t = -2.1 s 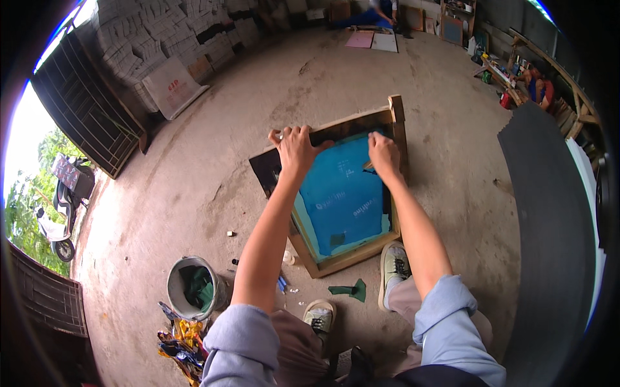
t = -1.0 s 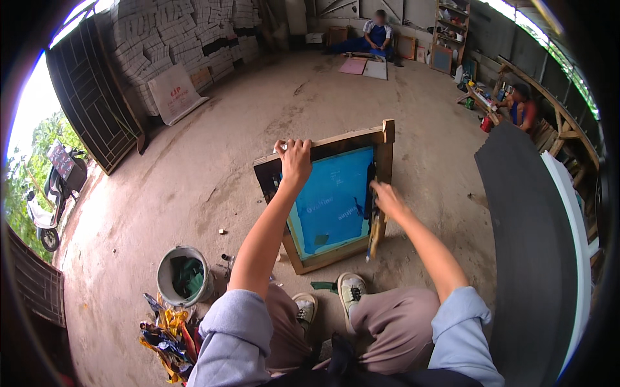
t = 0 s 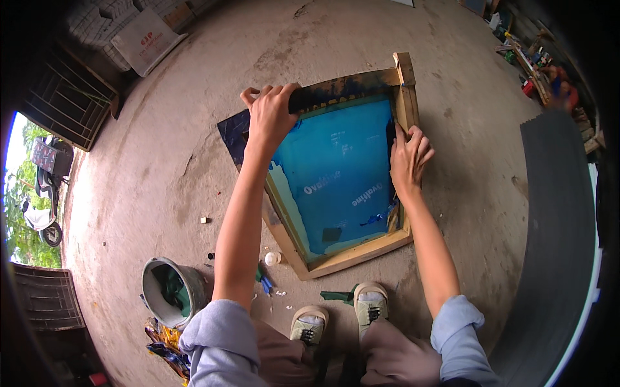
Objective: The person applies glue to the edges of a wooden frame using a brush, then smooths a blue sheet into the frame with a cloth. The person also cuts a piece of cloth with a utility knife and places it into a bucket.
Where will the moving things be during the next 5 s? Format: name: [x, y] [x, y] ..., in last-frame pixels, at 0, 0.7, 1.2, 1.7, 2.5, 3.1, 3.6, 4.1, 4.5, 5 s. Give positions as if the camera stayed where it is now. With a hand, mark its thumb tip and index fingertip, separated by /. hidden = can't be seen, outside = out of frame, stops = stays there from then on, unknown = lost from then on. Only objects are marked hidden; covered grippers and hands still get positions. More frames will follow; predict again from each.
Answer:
wooden frame with blue screen: [334, 172] [337, 178] [339, 178] [334, 182] [329, 192] [331, 194] [346, 210] [383, 237] [376, 202] [359, 185]
ink-stained strip of brown tape: [393, 208] [395, 206] [397, 205] [395, 207] [399, 209] [403, 203] [416, 236] [424, 256] [420, 237] [405, 230]
left hand: [297, 112]/[298, 89] [292, 115]/[300, 91] [299, 113]/[300, 90] [289, 114]/[299, 93] [298, 122]/[301, 96] [294, 119]/[301, 94] [288, 120]/[300, 99] [344, 133]/[359, 105] [336, 108]/[346, 91] [331, 123]/[331, 100]
right hand: [399, 141]/[401, 129] [403, 137]/[404, 135] [404, 139]/[401, 130] [396, 147]/[405, 130] [412, 144]/[413, 135] [410, 163]/[415, 160] [436, 202]/[441, 201] [451, 204]/[449, 203] [423, 186]/[426, 187] [404, 184]/[405, 184]

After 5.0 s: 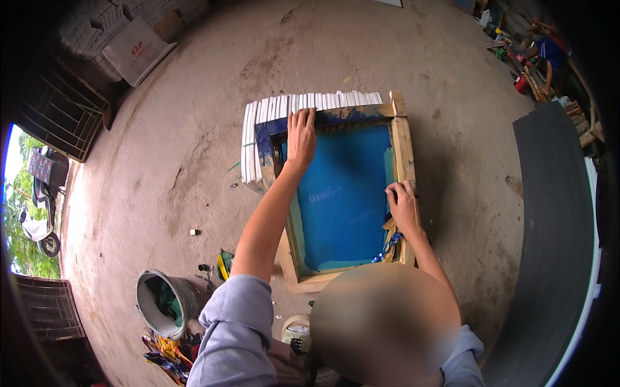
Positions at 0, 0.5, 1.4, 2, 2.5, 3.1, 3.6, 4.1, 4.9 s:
ink-stained strip of brown tape: [391, 237] [392, 240] [406, 235] [398, 241] [391, 244] [393, 244] [251, 213] [175, 340] [196, 350]
left hand: [313, 131]/[312, 108] [328, 161]/[302, 134] [376, 238]/[379, 226] [382, 226]/[384, 221] [384, 241]/[389, 232] [376, 246]/[376, 241] [227, 238]/[218, 228] [165, 353]/[167, 351] [171, 363]/[167, 362]
right hand: [388, 190]/[390, 190] [395, 208]/[396, 207] [406, 239]/[406, 232] [398, 248]/[404, 235] [395, 257]/[403, 239] [401, 246]/[405, 236] [237, 236]/[236, 218] [127, 331]/[133, 323] [179, 351]/[177, 345]

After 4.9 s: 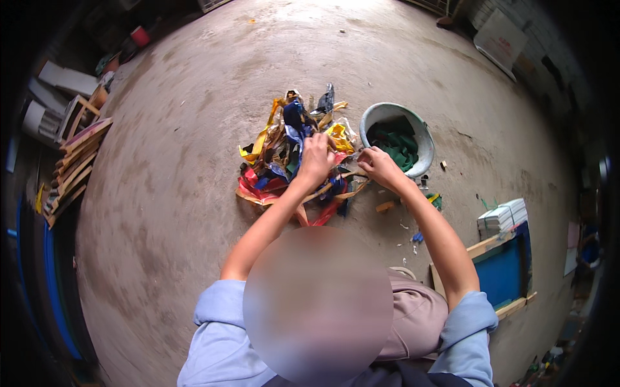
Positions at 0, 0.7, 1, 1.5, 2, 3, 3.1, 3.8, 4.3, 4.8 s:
ink-stained strip of brown tape: [334, 174] [349, 188] stops
small dark green cloth scrap: [421, 295] [421, 295] [421, 295] [421, 295] [421, 295] [421, 295] [421, 295] [421, 295] [406, 302] [463, 263]
left hand: [329, 151]/[329, 144] [468, 268]/[474, 263] [467, 254]/[478, 237] [462, 238]/[467, 221] [460, 269]/[484, 254] unknown
right hand: [359, 165]/[360, 160] [471, 307]/[477, 304] [469, 327]/[477, 337] [470, 315]/[472, 319] [469, 311]/[473, 315] [487, 316]/[489, 318] [489, 322]/[491, 323] [471, 345]/[470, 344] [448, 319]/[447, 318] [474, 272]/[475, 270]

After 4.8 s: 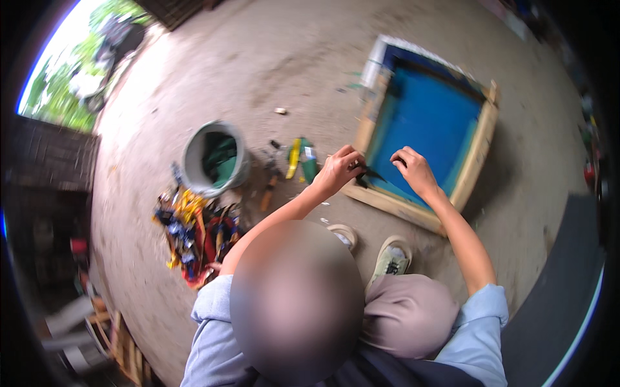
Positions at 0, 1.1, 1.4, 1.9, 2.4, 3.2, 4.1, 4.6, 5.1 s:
small dark green cloth scrap: [364, 174] [210, 266] [210, 266] [210, 266] [210, 266] [210, 266] hidden hidden hidden
dark green cloth piece: hidden [215, 170] [242, 164] [222, 160] [274, 176] [279, 185] [266, 170] [282, 167] [277, 143]
blue utility knife: [309, 163] [309, 163] [309, 163] [309, 163] [309, 163] [324, 167] [304, 121] [322, 118] [326, 105]
left hand: [361, 172]/[361, 165] [215, 222]/[203, 216] [217, 191]/[206, 184] [204, 170]/[190, 157] [275, 184]/[270, 175] [282, 192]/[277, 187] [268, 155]/[265, 131] [271, 175]/[275, 156] [258, 163]/[247, 119]
right hand: [395, 163]/[394, 161] [226, 187]/[223, 185] [247, 160]/[245, 148] [231, 150]/[224, 144] [312, 161]/[312, 155] [322, 177]/[326, 159] [275, 143]/[283, 122] [301, 142]/[308, 123] [299, 135]/[312, 111]

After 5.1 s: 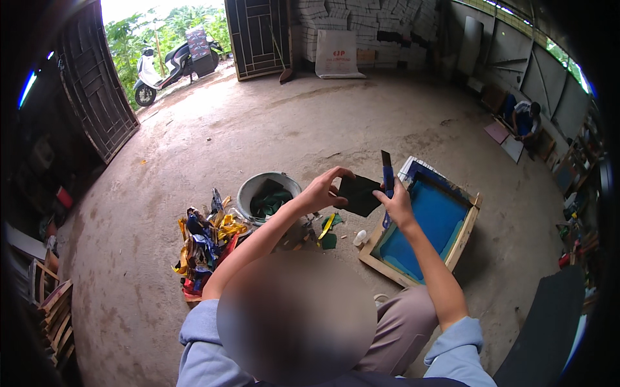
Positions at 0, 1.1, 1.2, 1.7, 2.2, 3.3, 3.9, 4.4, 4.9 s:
dark green cloth piece: [359, 194] [362, 222] [356, 224] [334, 192] [338, 191] [341, 193] [337, 192] [341, 212] [352, 205]
blue utility knife: [388, 184] [371, 192] [372, 192] [362, 195] [349, 198] [357, 201] [360, 199] [365, 203] [377, 188]
left hand: [347, 201]/[353, 173] [357, 210]/[362, 203] [354, 213]/[359, 207] [335, 193]/[342, 181] [335, 192]/[344, 175] [333, 197]/[348, 179] [323, 200]/[336, 186] [331, 208]/[346, 199] [353, 202]/[343, 186]
right hand: [372, 195]/[381, 185] [364, 210]/[364, 187] [364, 210]/[365, 188] [363, 206]/[370, 195] [359, 203]/[357, 195] [360, 209]/[360, 204] [360, 207]/[365, 197] [355, 208]/[356, 196] [362, 194]/[370, 183]

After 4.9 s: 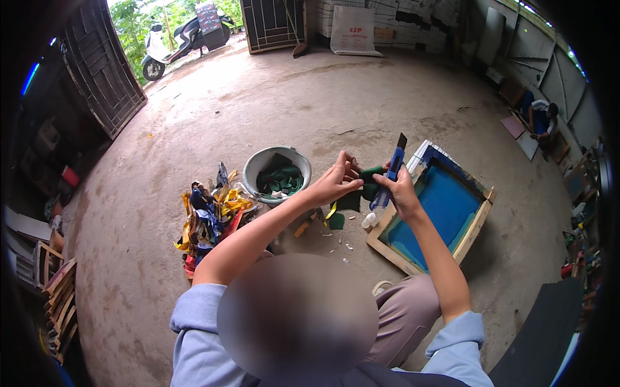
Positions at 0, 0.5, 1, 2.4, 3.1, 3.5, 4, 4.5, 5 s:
dark green cloth piece: [362, 187] [370, 191] [346, 170] [272, 161] [298, 178] [305, 194] [368, 195] [398, 221] [402, 230]
blue utility knife: [391, 171] [397, 172] [368, 178] [398, 209] [348, 225] [345, 228] [338, 219] stops
left hand: [364, 184]/[354, 165] [362, 207]/[376, 192] [340, 179]/[356, 152] [271, 163]/[284, 136] [300, 189]/[300, 171] [314, 192]/[308, 191] [369, 200]/[360, 191] [363, 221]/[370, 205] [368, 227]/[369, 216]
right hand: [374, 176]/[384, 164] [380, 176]/[393, 167] [371, 186]/[375, 179] [396, 218]/[398, 217] [343, 218]/[347, 209] [338, 217]/[343, 211] [375, 192]/[368, 193] [402, 217]/[400, 215] [408, 227]/[406, 227]

